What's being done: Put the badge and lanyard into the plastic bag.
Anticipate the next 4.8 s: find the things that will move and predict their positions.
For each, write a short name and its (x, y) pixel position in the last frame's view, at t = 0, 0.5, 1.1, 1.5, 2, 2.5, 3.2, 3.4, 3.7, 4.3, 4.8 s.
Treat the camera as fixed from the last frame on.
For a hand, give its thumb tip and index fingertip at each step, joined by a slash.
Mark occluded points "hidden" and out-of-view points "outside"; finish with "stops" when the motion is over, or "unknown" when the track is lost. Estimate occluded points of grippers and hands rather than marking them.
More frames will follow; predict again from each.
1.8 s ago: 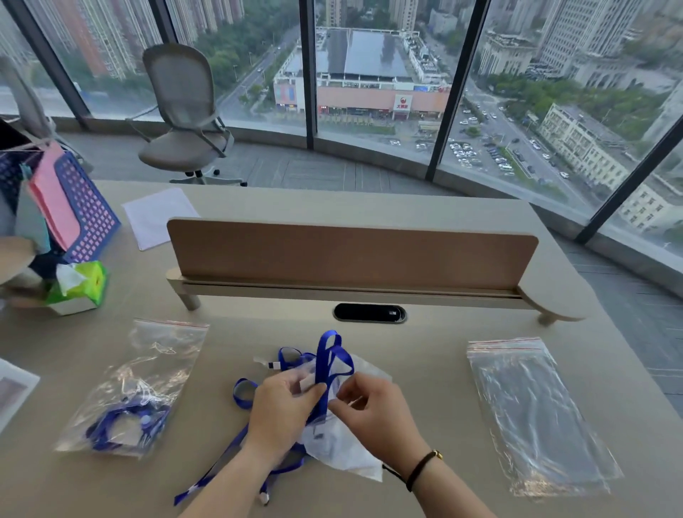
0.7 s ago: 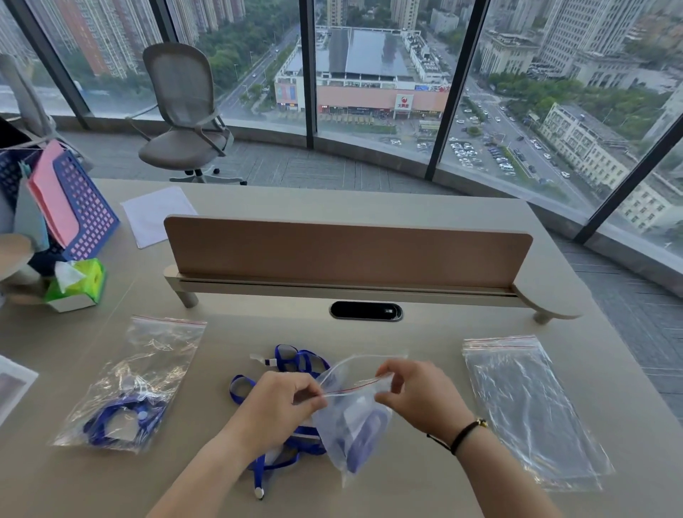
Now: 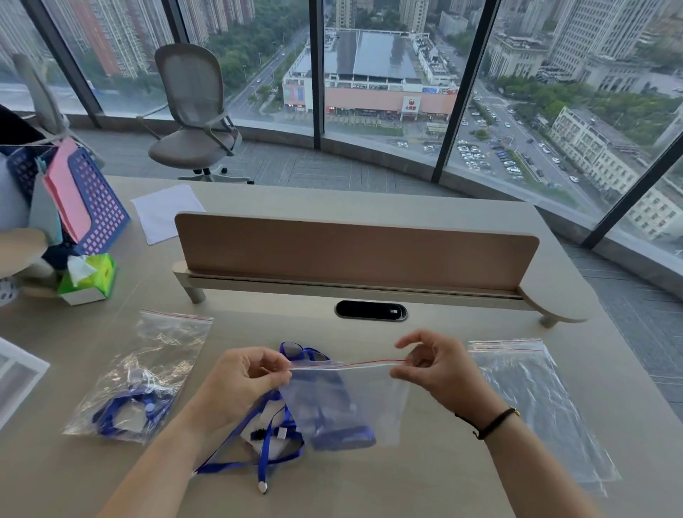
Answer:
clear zip bag: (344, 404) (303, 386) (106, 395) (50, 385) (132, 363) (148, 369) (158, 362) (149, 372) stops
blue lanyard with badge: (339, 429) (306, 410) (74, 422) (12, 408) (120, 391) (138, 398) (149, 415) stops
blue lanyard: hidden hidden hidden hidden hidden hidden hidden hidden (256, 435) (293, 430) (307, 425)
left hand: (288, 378)/(292, 372) (252, 379)/(257, 376) (43, 378)/(53, 377) outside (94, 335)/(81, 322) (134, 380)/(125, 359) (153, 401)/(141, 376) (153, 386)/(133, 369) (187, 382)/(188, 378) (276, 439)/(264, 441) (288, 431)/(294, 431)
right hand: (391, 376)/(399, 358) (336, 350)/(344, 349) (167, 371)/(174, 368) (103, 357)/(108, 355) (172, 312)/(172, 311) (184, 325)/(189, 310) (125, 388)/(137, 359) (141, 378)/(153, 348) (235, 372)/(238, 361) (320, 436)/(325, 422) (304, 444)/(321, 392)

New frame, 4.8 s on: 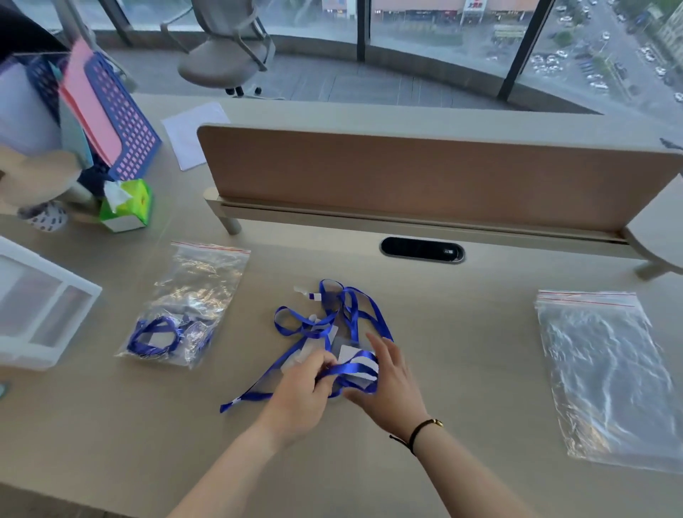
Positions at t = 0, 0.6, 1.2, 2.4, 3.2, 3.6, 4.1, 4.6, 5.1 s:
blue lanyard: (350, 371) (362, 340) (440, 343) (602, 323) (376, 324) (355, 336) (416, 313) (519, 301) (552, 286)
white badge in clear holder: (355, 363) (355, 363) (355, 363) (355, 363) (355, 363) (361, 366) (435, 312) (516, 301) (548, 303)
left hand: (329, 376)/(336, 377) (308, 358)/(324, 360) (442, 361)/(441, 316) (587, 282)/(596, 302) (370, 298)/(375, 312) (346, 305)/(359, 319) (412, 289)/(417, 293) (527, 269)/(536, 288) (564, 290)/(567, 280)
right hand: (346, 389)/(365, 336) (409, 331)/(413, 340) (443, 312)/(442, 304) (605, 348)/(613, 346) (393, 356)/(397, 348) (365, 375)/(376, 361) (458, 317)/(458, 317) (543, 312)/(542, 314) (606, 309)/(605, 302)

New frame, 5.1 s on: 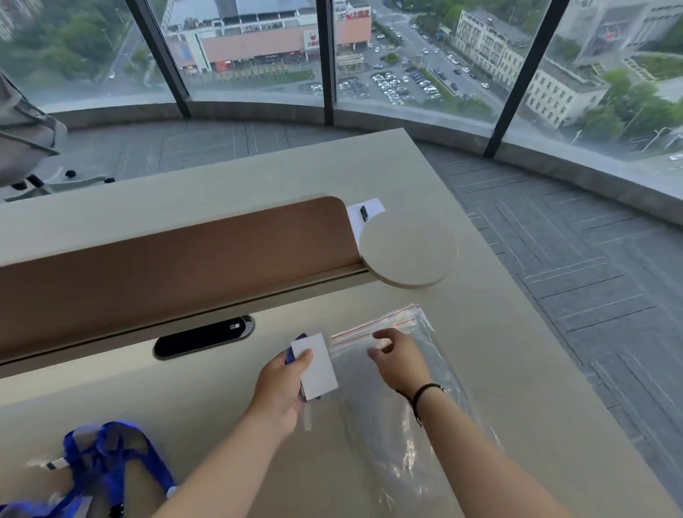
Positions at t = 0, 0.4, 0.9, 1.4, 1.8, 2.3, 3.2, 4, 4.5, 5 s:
clear zip bag: (406, 411) (396, 405) (375, 426) (243, 481) outside outside outside outside outside outside
blue lanyard: (293, 358) (304, 347) (273, 361) (79, 507) outside outside outside outside outside outside
white badge in clear holder: (315, 365) (321, 350) (294, 359) (127, 464) outside outside outside outside outside outside
left hand: (312, 353)/(315, 340) (318, 341)/(320, 334) (287, 348)/(293, 337) (121, 454)/(163, 435) outside outside outside outside outside outside
right hand: (371, 348)/(373, 338) (368, 335)/(375, 331) (350, 366)/(343, 359) (206, 487)/(204, 446) outside/(95, 507) outside/(53, 507) outside/(136, 472) outside outside outside

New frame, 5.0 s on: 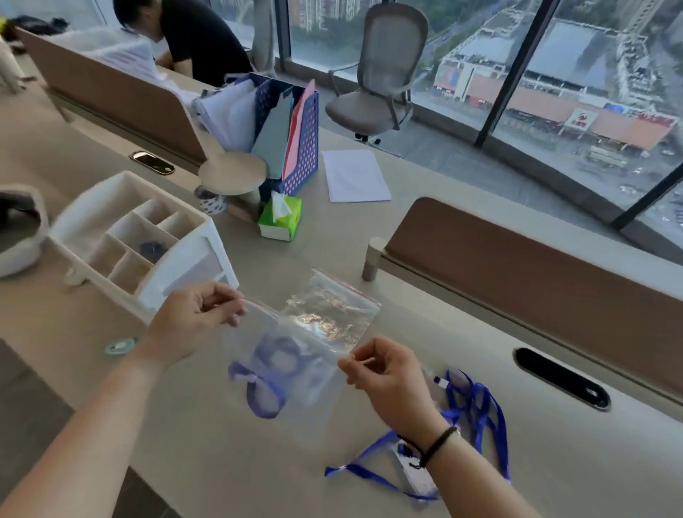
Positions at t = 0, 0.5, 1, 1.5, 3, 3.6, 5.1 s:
clear zip bag: (283, 368) (300, 333) (319, 335) stops
blue lanyard: (259, 390) (276, 339) (289, 355) (283, 328) (292, 334) stops
white badge in clear holder: (251, 379) (261, 337) (266, 335) (270, 333) (278, 345) stops
blue lanyard: (374, 459) (374, 459) (374, 459) (374, 459) (374, 452) (374, 428) outside
white badge in clear holder: hidden hidden hidden hidden (419, 444) (474, 455) (554, 516)
left hand: (238, 305)/(239, 305) (300, 265)/(301, 263) (314, 317)/(310, 293) (323, 368)/(311, 332) (363, 477)/(369, 454) (357, 449)/(361, 462) (516, 504)/outside
right hand: (342, 363)/(352, 370) (361, 298)/(365, 304) (363, 298)/(372, 291) (315, 344)/(320, 320) (439, 436)/(447, 447) (484, 465)/(485, 472) outside

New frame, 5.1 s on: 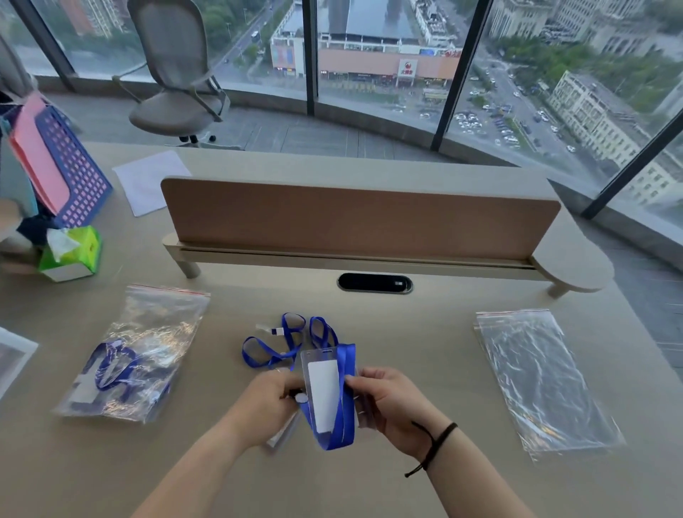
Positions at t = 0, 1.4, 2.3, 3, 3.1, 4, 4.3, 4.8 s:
blue lanyard: (339, 401) (448, 368) (464, 333) (474, 311) (475, 311) (375, 327) (358, 348) (352, 355)
white badge in clear holder: (321, 390) (434, 357) (483, 327) (487, 305) (487, 302) (392, 306) (374, 318) (372, 334)
clear zip bag: (542, 379) (542, 379) (542, 379) (518, 382) (520, 385) (439, 374) (406, 391) (388, 382)
left hand: (299, 398)/(329, 403) (457, 358)/(453, 359) (480, 322)/(458, 296) (480, 306)/(479, 307) (481, 304)/(482, 304) (380, 315)/(391, 315) (363, 326)/(375, 330) (362, 341)/(369, 346)
right hand: (341, 381)/(334, 392) (453, 347)/(444, 353) (524, 328)/(521, 321) (514, 312)/(517, 319) (516, 319)/(516, 321) (423, 353)/(416, 338) (388, 365)/(383, 354) (390, 359)/(383, 337)

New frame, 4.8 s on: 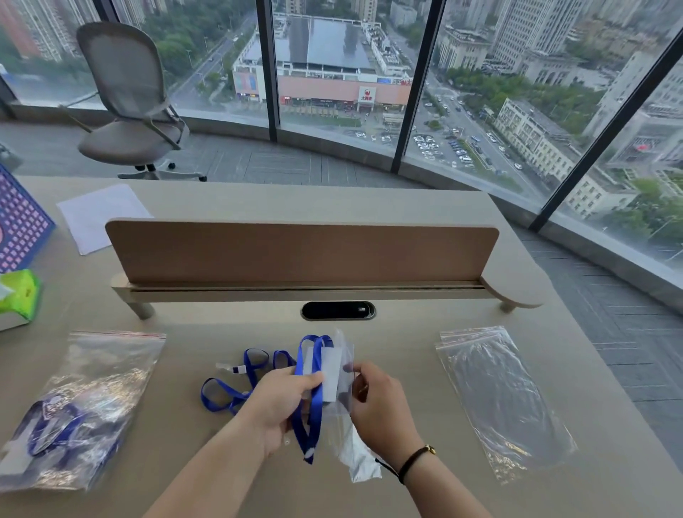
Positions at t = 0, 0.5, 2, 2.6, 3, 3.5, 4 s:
blue lanyard: (309, 395) (314, 395) (347, 409) (339, 429) (320, 425) (307, 452) (262, 424)
white badge in clear holder: (329, 372) (333, 393) (339, 407) (334, 418) (325, 414) (292, 434) (252, 418)
clear zip bag: (350, 417) (362, 411) (347, 409) (331, 391) (336, 380) (313, 419) (266, 408)
left hand: (319, 380)/(327, 384) (326, 394)/(327, 388) (309, 382)/(315, 376) (333, 382)/(341, 391) (329, 384)/(318, 407) (264, 377)/(279, 351) (201, 395)/(208, 390)
right hand: (349, 395)/(341, 372) (373, 395)/(364, 352) (372, 376)/(360, 355) (348, 375)/(343, 348) (356, 364)/(352, 338) (379, 381)/(390, 383) (334, 380)/(348, 380)

